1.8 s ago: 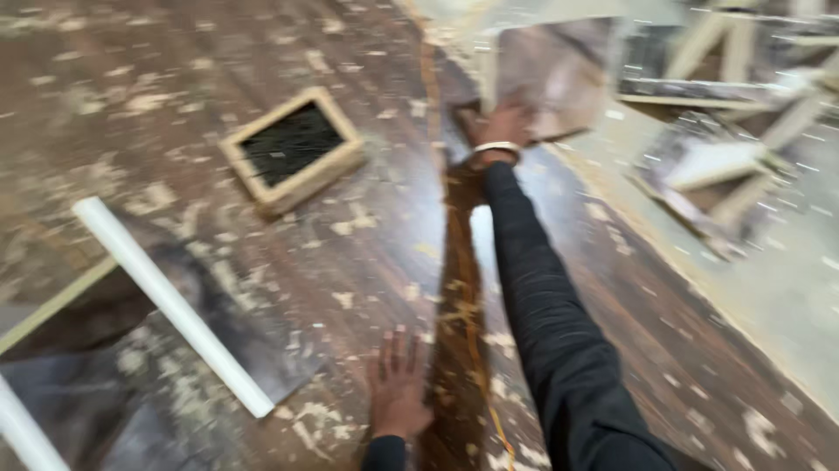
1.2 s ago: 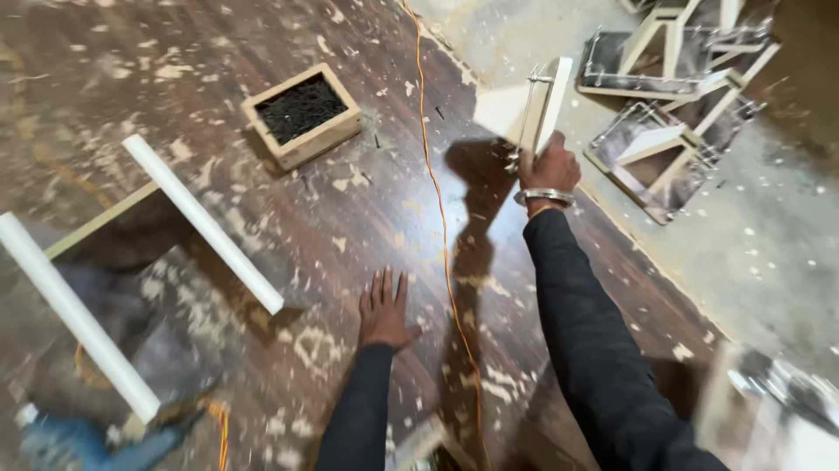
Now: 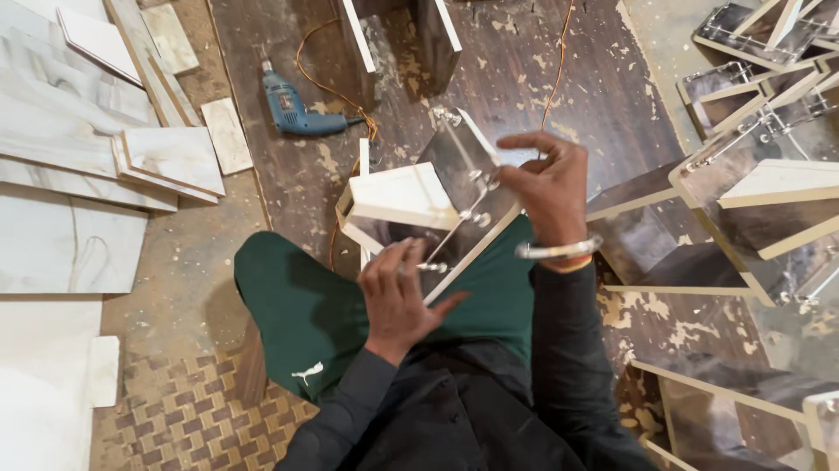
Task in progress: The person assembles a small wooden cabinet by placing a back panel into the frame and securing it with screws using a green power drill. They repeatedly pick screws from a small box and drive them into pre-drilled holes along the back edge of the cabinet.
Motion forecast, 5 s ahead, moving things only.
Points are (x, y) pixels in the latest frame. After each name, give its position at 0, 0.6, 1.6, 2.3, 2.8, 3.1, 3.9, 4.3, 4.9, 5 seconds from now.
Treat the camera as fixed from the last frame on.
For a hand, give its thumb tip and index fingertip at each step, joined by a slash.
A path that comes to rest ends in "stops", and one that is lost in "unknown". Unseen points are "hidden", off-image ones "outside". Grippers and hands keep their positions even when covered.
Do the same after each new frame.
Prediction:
rounded laminate panel with metal rail: (439, 209) (427, 187) (399, 164) (399, 185) (400, 199) (399, 198) (401, 175) (406, 191) stops
white-edged laminate cabinet frame: (400, 37) (400, 37) (400, 37) (400, 37) (372, 9) (369, 21) outside (405, 39) (437, 132) (436, 132)
left hand: (452, 282)/(419, 253) (402, 200)/(418, 138) (344, 170)/(336, 184) (340, 204)/(324, 210) (343, 216)/(330, 227) (341, 216)/(329, 225) (353, 152)/(317, 137) (357, 133)/(339, 102) (359, 195)/(342, 167) (360, 208)/(344, 170)
right hand: (500, 169)/(499, 139) (486, 179)/(487, 177) (434, 136)/(457, 158) (440, 113)/(468, 103) (416, 55)/(432, 56) (415, 56)/(423, 59) (511, 88)/(526, 82) (478, 141)/(492, 124) (448, 202)/(477, 193) (446, 212)/(462, 203)

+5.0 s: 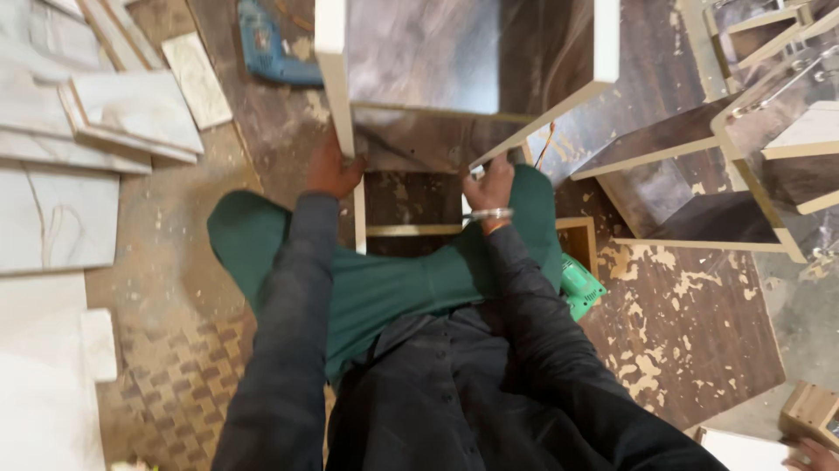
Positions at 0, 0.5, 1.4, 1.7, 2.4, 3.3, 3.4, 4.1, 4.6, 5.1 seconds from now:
white-edged laminate cabinet frame: (452, 63) (465, 74) (476, 77) (485, 59) (447, 75) (435, 85) (433, 84) (440, 87) (437, 81) (453, 91)
brown wooden block: hidden hidden (250, 299) (189, 282) (387, 150) (383, 121) (381, 122) (412, 134) stops
left hand: (364, 154)/(343, 110) (357, 172)/(344, 118) (251, 302)/(228, 287) (189, 281)/(141, 280) (431, 150)/(451, 112) (430, 125)/(423, 105) (429, 127)/(423, 108) (421, 167)/(422, 124) (351, 177)/(340, 147) (350, 175)/(344, 153)
right hand: (461, 158)/(479, 148) (454, 180)/(469, 150) (460, 166)/(480, 159) (465, 169)/(482, 163) (456, 172)/(469, 165) (460, 169)/(474, 167) (460, 170)/(474, 168) (457, 179)/(473, 175) (454, 174)/(466, 167) (461, 178)/(473, 162)

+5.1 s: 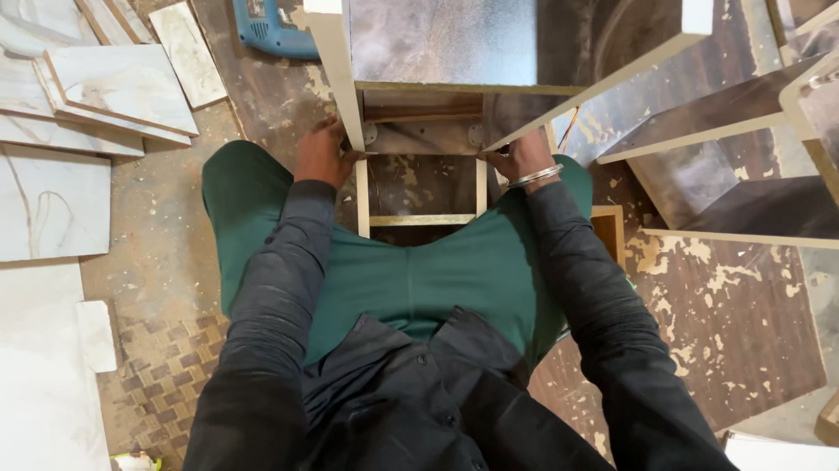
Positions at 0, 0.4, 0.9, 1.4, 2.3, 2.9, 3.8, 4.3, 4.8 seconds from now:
white-edged laminate cabinet frame: (472, 50) (469, 42) (464, 23) (469, 22) (472, 38) (450, 43) (431, 39) (453, 32) (479, 4)
left hand: (356, 153)/(349, 128) (363, 153)/(342, 120) (422, 101)/(421, 80) (425, 118)/(414, 89) (357, 154)/(354, 115) (346, 155)/(340, 144) (336, 156)/(323, 143) (345, 148)/(332, 113) (366, 133)/(369, 108)
right hand: (478, 156)/(491, 138) (472, 154)/(495, 144) (465, 141)/(479, 142) (465, 145)/(479, 139) (477, 160)/(496, 138) (475, 163)/(482, 137) (483, 144)/(483, 135) (496, 139)/(479, 137) (485, 151)/(488, 127)

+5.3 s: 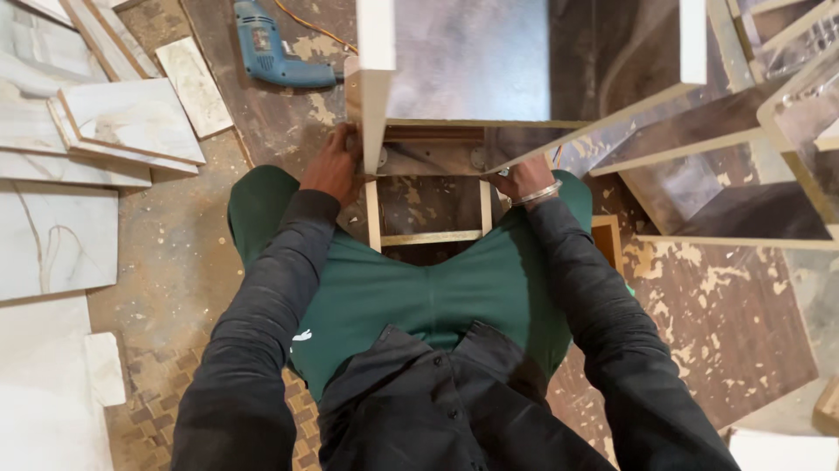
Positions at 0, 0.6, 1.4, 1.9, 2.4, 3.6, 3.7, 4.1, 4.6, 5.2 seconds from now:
white-edged laminate cabinet frame: (498, 68) (478, 85) (484, 83) (472, 72) stops
green power drill: (608, 289) (608, 289) (608, 289) (608, 289) (598, 297) (604, 315) (606, 315) (610, 313) (656, 334) (567, 272)
handful of small screws: hidden hidden hidden hidden hidden hidden (509, 206) (515, 200) (531, 194) (432, 207)
left hand: (366, 177)/(364, 140) (361, 180)/(360, 160) (363, 178)/(360, 156) (356, 183)/(351, 152) (482, 235)/(490, 232) (515, 188)/(520, 195) (511, 181)/(521, 195) (525, 183)/(538, 184) (544, 179)/(554, 185) (423, 191)/(435, 184)
right hand: (485, 171)/(495, 159) (478, 180)/(490, 150) (479, 180)/(493, 155) (538, 172)/(543, 135) (574, 312)/(612, 313) (588, 304)/(591, 315) (587, 303)/(591, 317) (589, 301)/(593, 311) (631, 355)/(644, 349) (551, 305)/(586, 261)

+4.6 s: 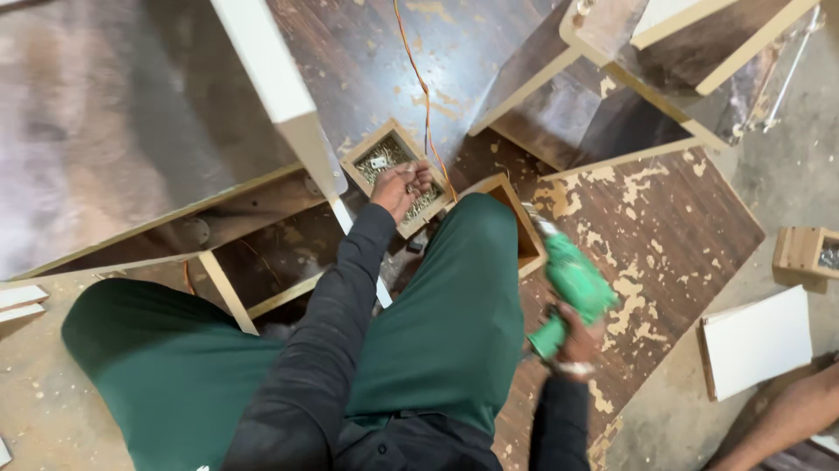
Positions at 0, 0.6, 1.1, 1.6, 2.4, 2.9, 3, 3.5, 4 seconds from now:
white-edged laminate cabinet frame: (151, 124) (151, 124) (151, 124) (151, 124) (151, 124) (151, 124) (151, 124) (209, 121) (182, 92)
green power drill: (574, 279) (415, 287) (340, 293) (328, 287) (257, 242) (228, 244) (227, 243) (210, 234) (202, 242)
handful of small screws: (410, 179) (306, 240) (257, 252) (271, 259) (280, 264) hidden hidden hidden hidden
left hand: (416, 160)/(431, 161) (287, 228)/(298, 216) (224, 236)/(251, 224) (241, 236)/(270, 228) (257, 241)/(277, 239) (229, 240)/(168, 195) (228, 236)/(180, 193) (219, 230)/(191, 196) (226, 240)/(212, 215)
right hand: (563, 304)/(576, 290) (424, 324)/(446, 259) (367, 318)/(368, 256) (359, 316)/(355, 249) (311, 254)/(295, 200) (284, 253)/(265, 203) (284, 252)/(263, 199) (273, 240)/(264, 217) (261, 247)/(227, 199)

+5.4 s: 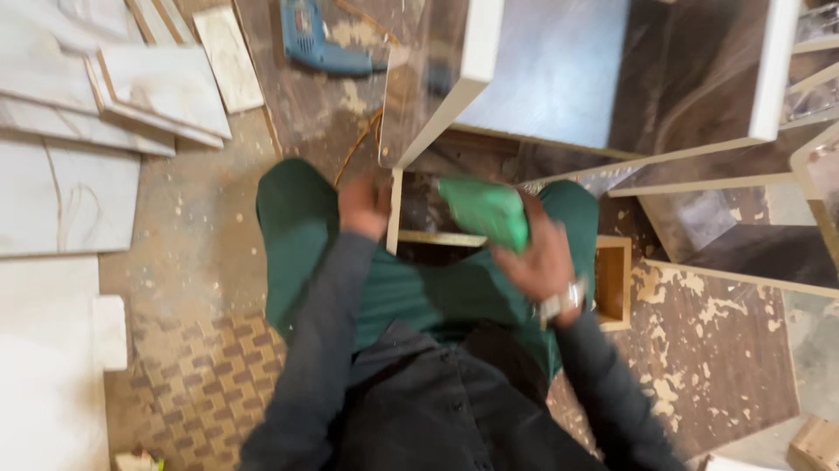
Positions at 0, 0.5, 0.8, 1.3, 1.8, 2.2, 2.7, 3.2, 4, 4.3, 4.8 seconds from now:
white-edged laminate cabinet frame: (577, 85) (577, 85) (577, 85) (577, 85) (577, 85) (514, 105) (501, 114) (499, 116) (490, 124) (498, 124) (507, 123)
green power drill: (485, 212) (533, 289) (547, 296) (550, 293) (598, 299) (625, 319) (613, 310) (609, 304) (596, 298) (567, 270) (546, 244)
handful of small screws: hidden (429, 224) (440, 229) (450, 233) hidden hidden hidden hidden hidden hidden hidden
single small screw: hidden hidden (460, 220) (474, 220) (525, 204) (561, 215) (549, 218) (533, 205) (529, 204) (517, 191) hidden
left hand: (386, 187)/(378, 178) (428, 199)/(438, 199) (445, 208)/(454, 201) (457, 205)/(466, 213) (499, 221)/(506, 229) (517, 196)/(493, 163) (510, 192)/(498, 161) (510, 193)/(500, 168) (508, 201)/(492, 170) (509, 203)/(492, 176) (507, 205)/(495, 177)
right hand: (490, 238)/(507, 177) (533, 322)/(560, 274) (544, 329)/(573, 282) (546, 330)/(577, 282) (583, 329)/(613, 299) (603, 350)/(636, 319) (592, 339)/(630, 306) (592, 333)/(630, 299) (581, 326)/(625, 292) (559, 302)/(603, 261) (537, 278)/(580, 237)

